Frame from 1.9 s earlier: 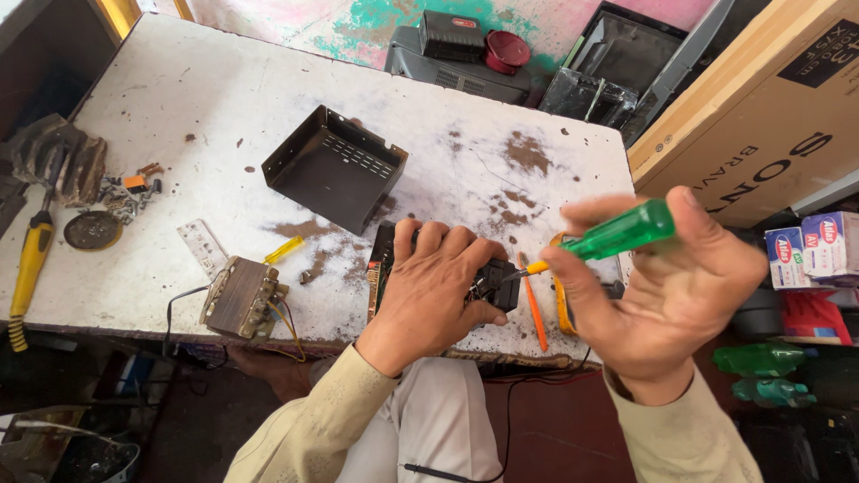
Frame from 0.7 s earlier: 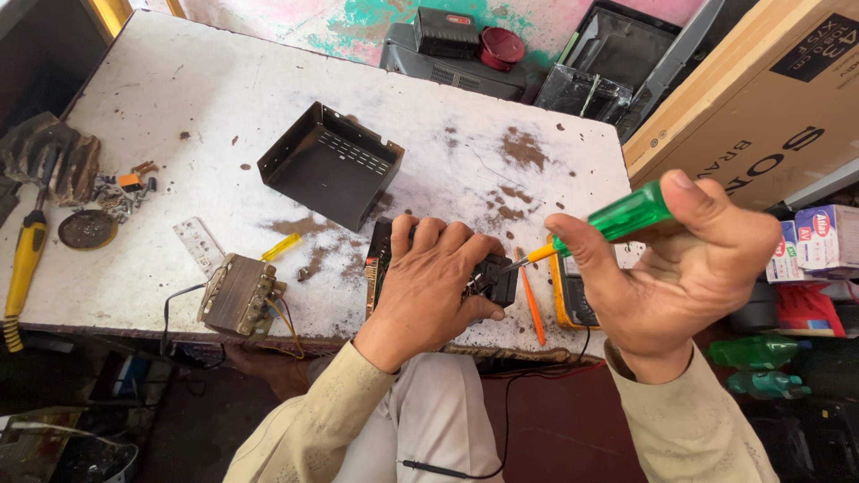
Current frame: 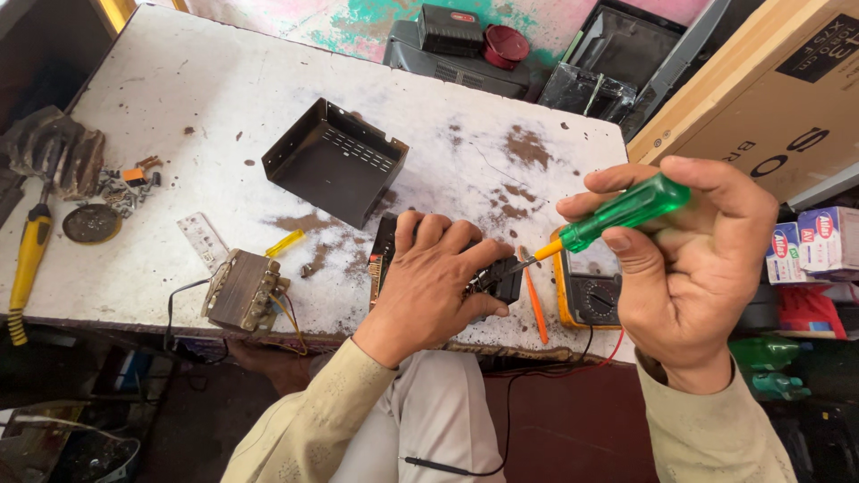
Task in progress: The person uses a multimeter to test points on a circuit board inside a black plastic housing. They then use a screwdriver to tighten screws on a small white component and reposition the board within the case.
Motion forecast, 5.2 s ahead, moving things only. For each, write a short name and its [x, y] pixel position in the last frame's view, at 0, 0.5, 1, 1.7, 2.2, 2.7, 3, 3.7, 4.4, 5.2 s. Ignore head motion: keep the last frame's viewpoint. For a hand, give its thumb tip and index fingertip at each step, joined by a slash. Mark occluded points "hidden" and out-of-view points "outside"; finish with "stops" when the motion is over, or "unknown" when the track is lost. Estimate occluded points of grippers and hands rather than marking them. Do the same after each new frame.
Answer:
green-handled screwdriver: [580, 236] [582, 234] [584, 235] [568, 241] [566, 244] [562, 232] [574, 239] [574, 239] [578, 230] [577, 230]
right hand: [613, 222]/[680, 170] [613, 221]/[691, 183] [616, 220]/[693, 181] [590, 238]/[654, 188] [578, 239]/[647, 191] [588, 220]/[631, 185] [602, 209]/[649, 176] [604, 199]/[653, 183] [622, 179]/[665, 171] [621, 185]/[666, 176]

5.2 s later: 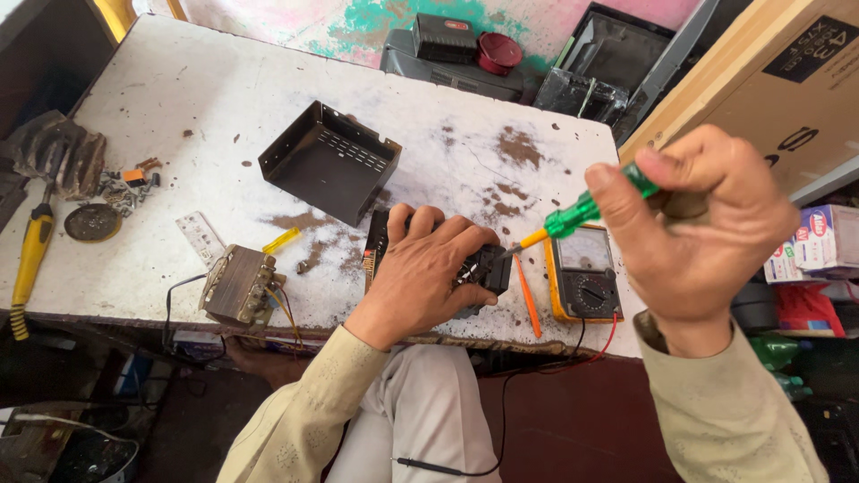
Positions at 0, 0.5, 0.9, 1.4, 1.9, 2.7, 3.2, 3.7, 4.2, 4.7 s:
green-handled screwdriver: [564, 221] [558, 227] [555, 219] [552, 214] [558, 223] [559, 215] [563, 220] [559, 231] [624, 253] [516, 306]
black housing base with front panel: [442, 259] [441, 259] [441, 260] [441, 260] [442, 259] [441, 256] [439, 254] [440, 254] [440, 250] [439, 232]
left hand: [496, 306]/[492, 243] [496, 305]/[492, 243] [496, 306]/[492, 242] [497, 305]/[493, 242] [497, 304]/[493, 239] [493, 304]/[491, 241] [492, 300]/[487, 240] [491, 299]/[488, 238] [491, 289]/[490, 232] [498, 245]/[492, 201]
right hand: [604, 176]/[646, 166] [582, 180]/[625, 164] [580, 169]/[624, 156] [578, 161]/[625, 151] [586, 166]/[628, 157] [583, 157]/[618, 154] [574, 151]/[605, 157] [564, 168]/[591, 163] [662, 224]/[727, 236] [510, 316]/[527, 337]

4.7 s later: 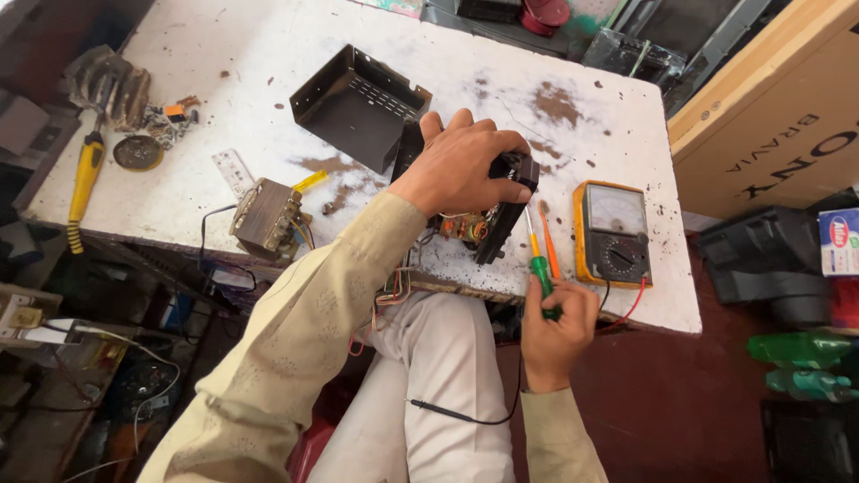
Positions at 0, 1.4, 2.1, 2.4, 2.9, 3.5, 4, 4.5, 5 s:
black housing base with front panel: [466, 188] [462, 221] [457, 228] [462, 234] [459, 237] [457, 229] [458, 230] [468, 231] [463, 250]
green circuit board with orange capacitors: [390, 209] [390, 209] [390, 209] [390, 209] [390, 209] [399, 273] [397, 234] [408, 222] [408, 236]
left hand: [526, 203]/[524, 158] [469, 273]/[473, 246] [468, 288]/[475, 263] [475, 286]/[481, 260] [473, 304]/[478, 280] [405, 297]/[371, 273] [394, 261]/[390, 253] [411, 243]/[403, 233] [407, 259]/[408, 238]
right hand: [534, 280]/[549, 302] [518, 268]/[514, 233] [514, 271]/[512, 243] [511, 266]/[515, 245] [520, 276]/[511, 270] [511, 267]/[516, 248] [516, 275]/[529, 245] [510, 297]/[532, 255] [489, 345]/[538, 296]

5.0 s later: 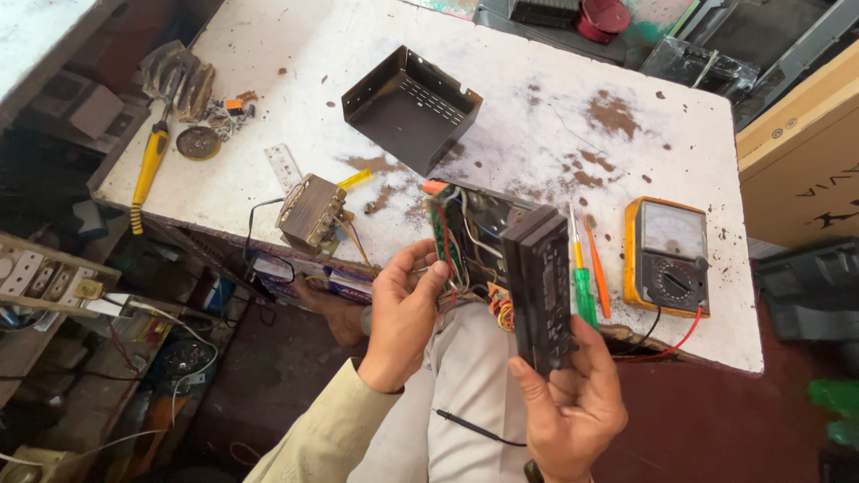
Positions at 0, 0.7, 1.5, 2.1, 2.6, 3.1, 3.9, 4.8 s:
black housing base with front panel: [507, 262] [520, 235] [490, 225] [463, 207] stops
green circuit board with orange capacitors: [447, 241] [488, 253] [500, 258] [498, 271] [481, 280] [465, 288] [487, 273] [486, 269]
small white perforated metal plate: [285, 166] [285, 166] [285, 166] [285, 166] [303, 173] [317, 111] [480, 296] [502, 293]
left hand: [444, 264]/[446, 243] [483, 286]/[464, 255] [470, 292]/[479, 248] [492, 294]/[493, 262] [500, 299]/[495, 257] [498, 315]/[490, 263] [464, 306]/[475, 269] [466, 309]/[477, 264]
right hand: [522, 360]/[579, 315] [568, 292]/[583, 270] [564, 274]/[581, 253] [527, 265]/[538, 252] [310, 166]/[332, 151] [319, 97]/[336, 111] [497, 309]/[490, 307] [520, 319]/[513, 301]

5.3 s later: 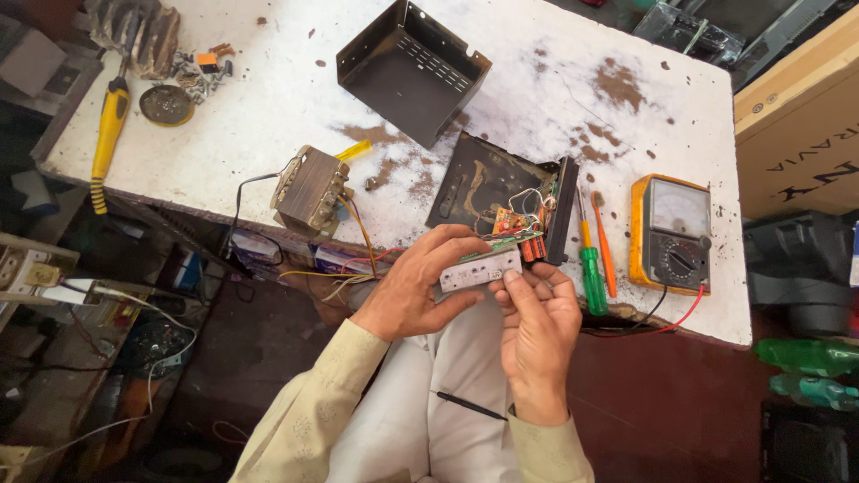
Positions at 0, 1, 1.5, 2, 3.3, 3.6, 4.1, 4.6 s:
left hand: [477, 298]/[484, 246] [487, 284]/[492, 242] [496, 281]/[500, 242] [492, 286]/[493, 245] [485, 287]/[488, 242] stops
right hand: [514, 276]/[532, 265] [567, 261]/[565, 262] [405, 165]/[401, 150] [555, 182]/[547, 174] [517, 259]/[521, 249] [519, 257]/[522, 249] [515, 260]/[520, 249] [513, 261]/[519, 255]

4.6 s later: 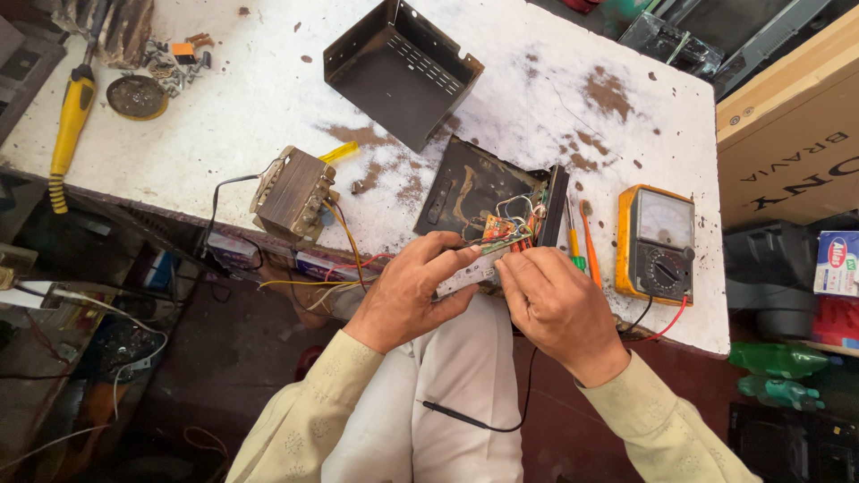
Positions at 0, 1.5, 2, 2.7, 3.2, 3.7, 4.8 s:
green-handled screwdriver: [577, 260] [581, 260] [659, 255] [602, 327] [599, 320] [589, 322] [572, 290]
right hand: [501, 268]/[508, 262] [568, 265]/[582, 254] [653, 268]/[705, 260] [619, 340]/[692, 343] [618, 331]/[687, 338] [604, 334]/[674, 334] [567, 272]/[635, 241]

